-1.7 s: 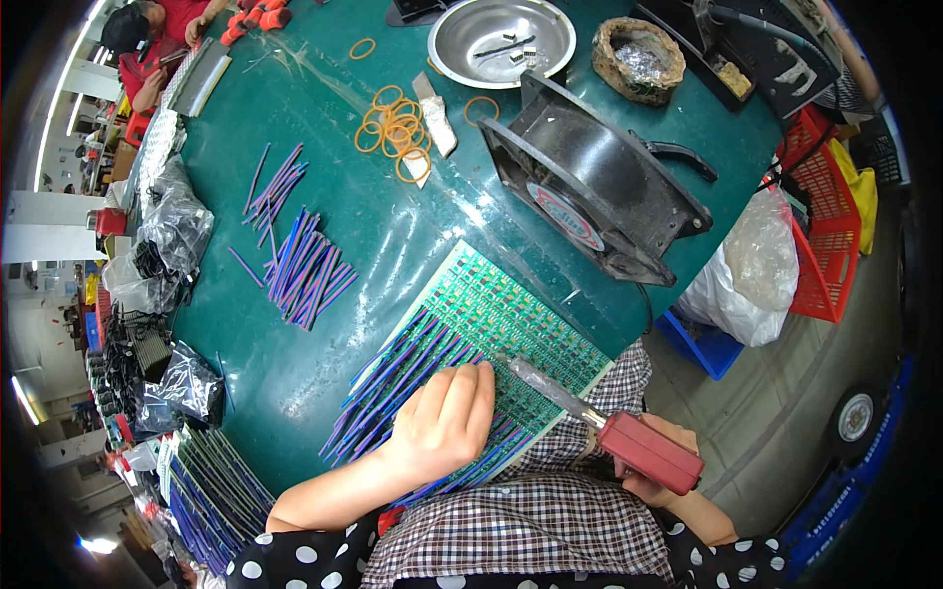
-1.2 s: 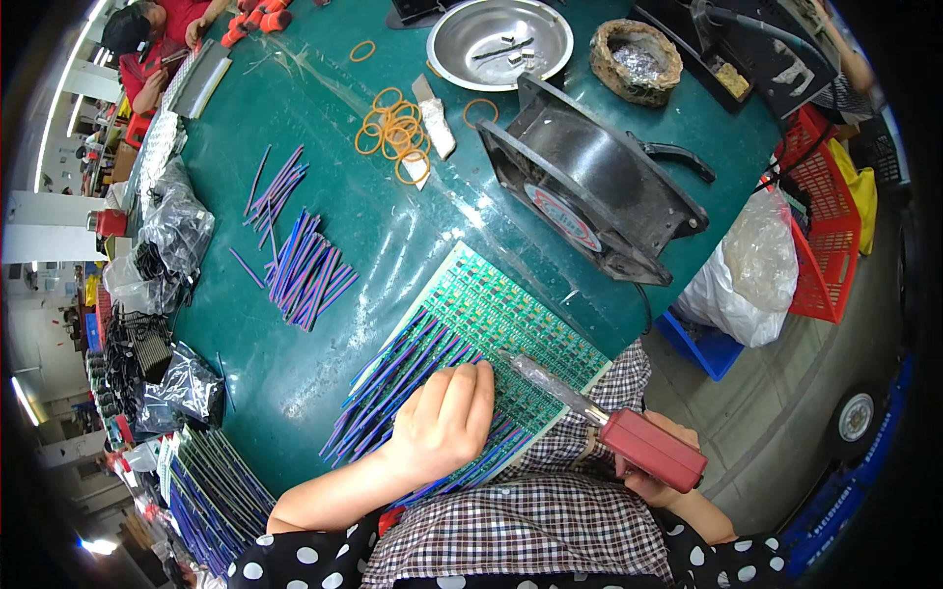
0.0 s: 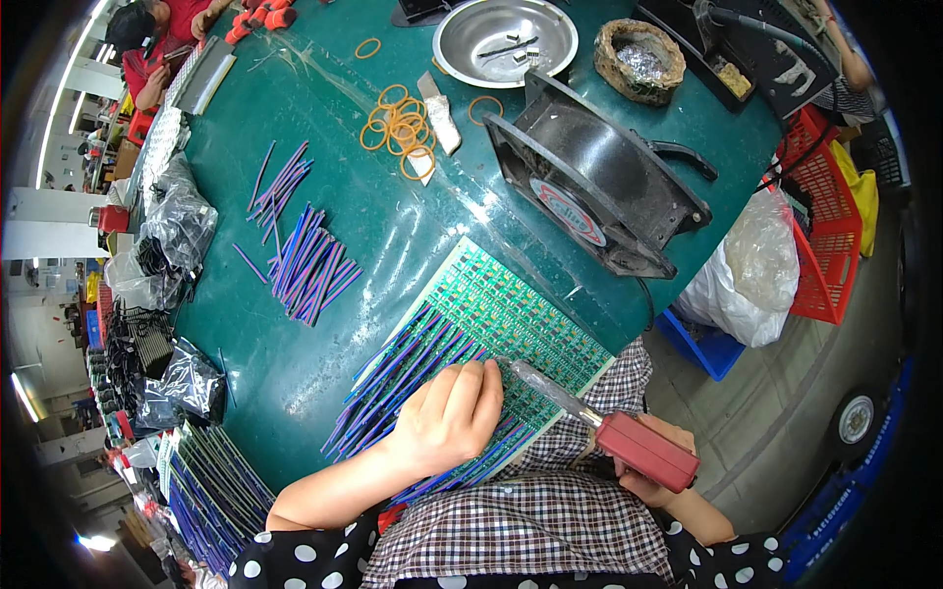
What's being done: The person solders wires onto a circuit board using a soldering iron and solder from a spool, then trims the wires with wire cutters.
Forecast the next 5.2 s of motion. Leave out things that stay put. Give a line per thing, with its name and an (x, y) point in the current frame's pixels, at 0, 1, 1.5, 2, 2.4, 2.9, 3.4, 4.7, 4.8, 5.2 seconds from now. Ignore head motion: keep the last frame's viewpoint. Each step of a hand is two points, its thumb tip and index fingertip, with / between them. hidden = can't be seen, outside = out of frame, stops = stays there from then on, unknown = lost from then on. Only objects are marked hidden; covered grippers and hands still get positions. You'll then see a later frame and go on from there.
red soldering gun: (628, 440) (657, 420) (662, 425) (644, 440) (631, 443) (629, 444) (634, 447) (668, 426) (668, 427) (654, 444)
blue and purple wire: hidden (349, 270) (366, 290) (486, 367) (484, 365) (486, 366) (488, 366) hidden hidden hidden
blue and purple wire: hidden hidden hidden hidden hidden hidden hidden (299, 249) (380, 304) (495, 375)
left hand: (479, 387)/(490, 363) (354, 294)/(350, 283) (371, 296)/(375, 290) (485, 393)/(496, 368) (484, 394)/(491, 367) (482, 396)/(494, 365) (487, 389)/(495, 369) (313, 256)/(316, 254) (381, 314)/(386, 303) (492, 402)/(503, 376)
right hand: (597, 486)/(627, 421) (639, 472)/(656, 395) (639, 474)/(658, 405) (623, 485)/(637, 424) (616, 487)/(628, 428) (612, 492)/(638, 415) (614, 490)/(633, 428) (639, 470)/(656, 405) (639, 471)/(655, 408) (631, 484)/(642, 430)

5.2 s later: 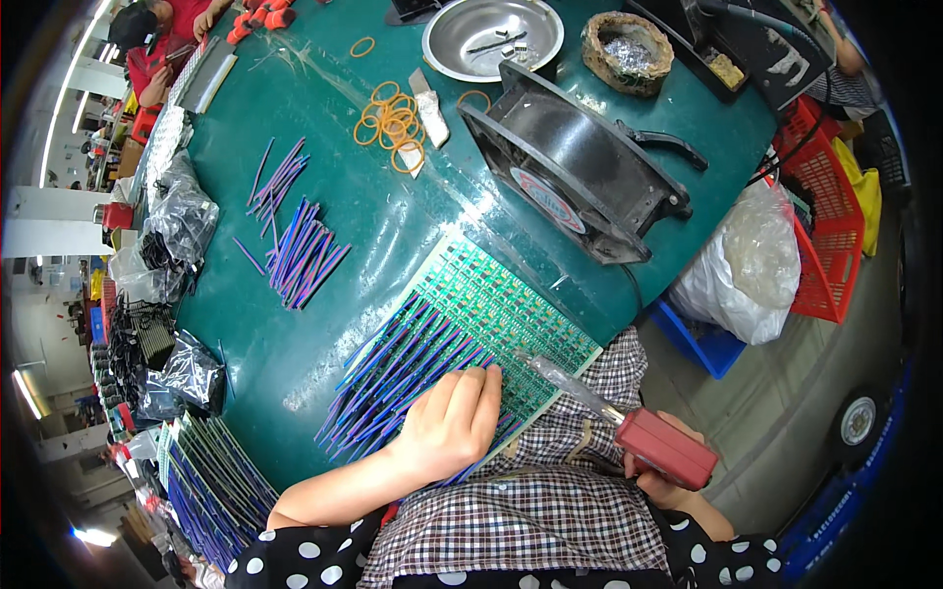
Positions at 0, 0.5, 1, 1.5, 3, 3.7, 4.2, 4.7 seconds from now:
red soldering gun: (647, 439) (630, 442) (630, 446) (665, 433) (662, 433) (637, 447) (642, 448) (634, 450)
blue and purple wire: (483, 365) (483, 365) (486, 363) (463, 378) hidden hidden hidden hidden
right hand: (623, 480)/(635, 425) (613, 484)/(623, 429) (603, 492)/(632, 429) (635, 485)/(641, 427) (633, 472)/(649, 418) (608, 492)/(634, 429) (614, 494)/(640, 431) (615, 495)/(635, 428)

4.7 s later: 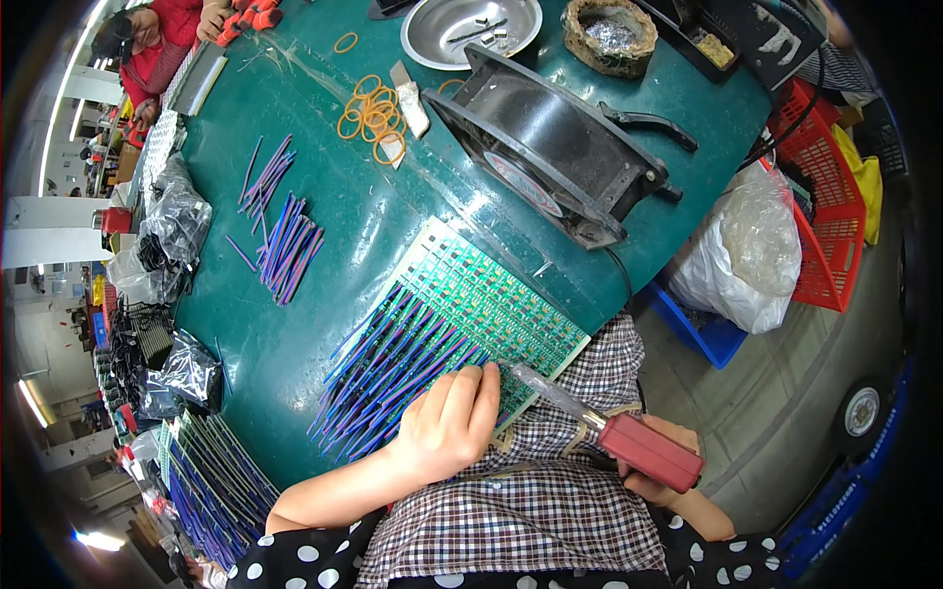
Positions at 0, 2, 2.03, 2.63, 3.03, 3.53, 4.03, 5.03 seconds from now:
red soldering gun: (631, 443) (630, 445) (627, 445) (636, 444) (652, 454) (823, 296) (806, 349) (633, 439)
right hand: (611, 490)/(631, 421) (603, 494)/(629, 426) (602, 494)/(628, 425) (611, 491)/(636, 423) (624, 493)/(646, 434) (763, 300)/(767, 246) (780, 400)/(791, 335) (601, 484)/(633, 420)

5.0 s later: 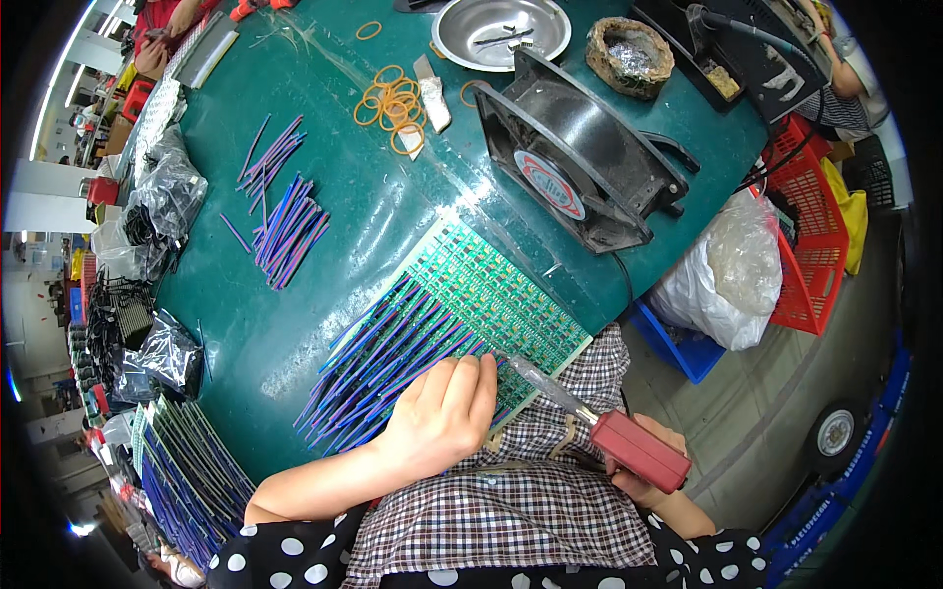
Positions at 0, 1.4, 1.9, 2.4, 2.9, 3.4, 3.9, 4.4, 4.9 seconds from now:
red soldering gun: (622, 440) hidden (658, 414) (663, 416) (648, 443) (635, 442) (636, 450) (634, 454) (650, 450)
blue and purple wire: hidden (322, 228) (314, 278) (356, 268) (493, 369) (492, 368) (492, 367) (493, 368) (464, 375)
left hand: (473, 392)/(483, 358) (317, 227)/(320, 227) (318, 227)/(324, 228) (355, 249)/(358, 250) (486, 399)/(500, 370) stops

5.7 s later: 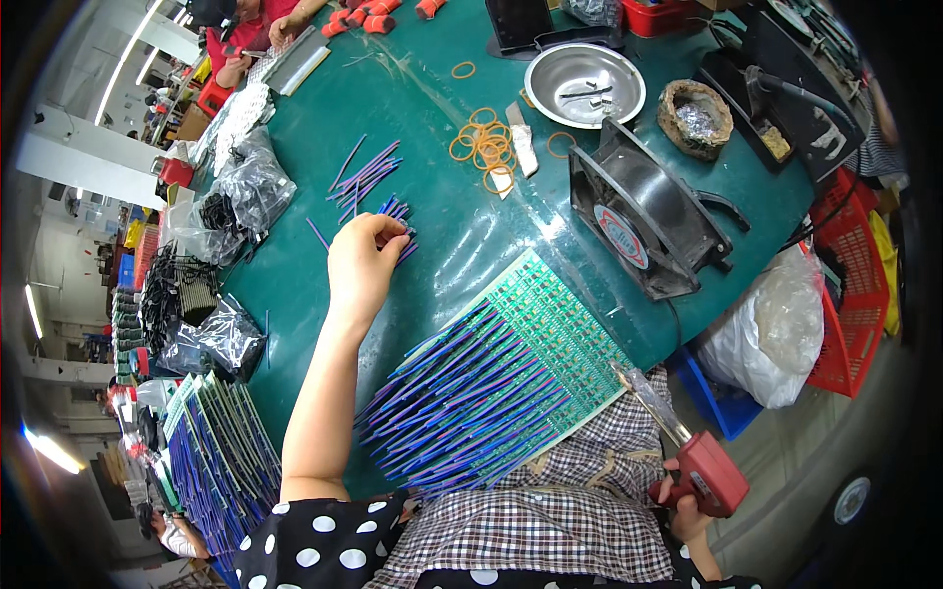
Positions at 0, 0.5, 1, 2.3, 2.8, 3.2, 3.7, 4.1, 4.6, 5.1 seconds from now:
red soldering gun: (700, 459) (701, 464) (686, 487) (659, 493) (664, 495) (671, 491) (698, 470) (693, 468) (693, 471) (683, 491)
blue and purple wire: (401, 239) (388, 276) (558, 402) (555, 402) (555, 402) (551, 399) hidden hidden hidden hidden
blue and purple wire: hidden hidden hidden hidden hidden hidden hidden (397, 235) (391, 282) (562, 409)
left hand: (400, 240)/(393, 232) (405, 240)/(403, 241) (546, 426)/(567, 407) (547, 420)/(562, 404) (546, 421)/(562, 404) (544, 419)/(556, 401) (487, 357)/(484, 358) (401, 254)/(400, 245) (406, 250)/(407, 243) (550, 428)/(569, 411)
right hand: (677, 510)/(693, 446) (689, 506)/(691, 455) (659, 524)/(688, 464) (629, 532)/(659, 478) (630, 535)/(660, 483) (637, 531)/(661, 481) (676, 516)/(692, 455) (674, 512)/(689, 449) (680, 513)/(695, 451) (649, 527)/(684, 472)

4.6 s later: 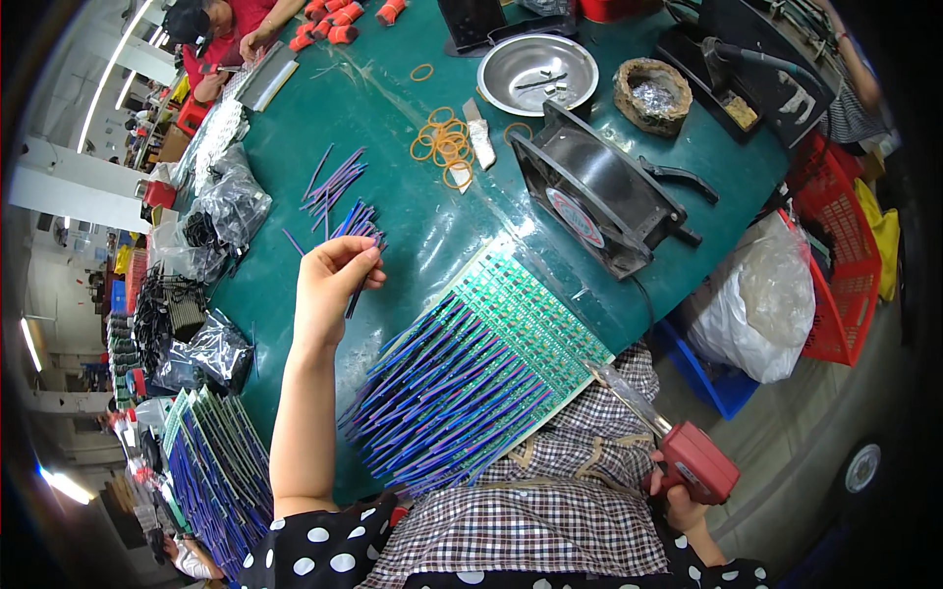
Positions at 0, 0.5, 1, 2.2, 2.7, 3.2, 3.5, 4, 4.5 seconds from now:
red soldering gun: (684, 451) (677, 472) (659, 478) (659, 480) (652, 477) (702, 468) (739, 441) (690, 429) (646, 383)
blue and purple wire: (362, 283) (540, 395) (536, 396) (537, 396) (537, 395) hidden hidden hidden hidden
blue and purple wire: hidden hidden hidden hidden hidden hidden hidden (383, 248) (473, 274)
left hand: (374, 251)/(376, 244) (530, 416)/(546, 397) (529, 413)/(542, 395) (529, 419)/(544, 398) (531, 415)/(543, 397) (541, 421)/(548, 402) (414, 298)/(413, 286) (384, 255)/(382, 247) (471, 297)/(475, 275)
right hand: (673, 495)/(685, 431) (644, 511)/(676, 453) (628, 518)/(654, 463) (625, 515)/(659, 461) (637, 517)/(651, 461) (662, 516)/(669, 466) (720, 485)/(711, 434) (661, 480)/(668, 421) (619, 426)/(633, 374)

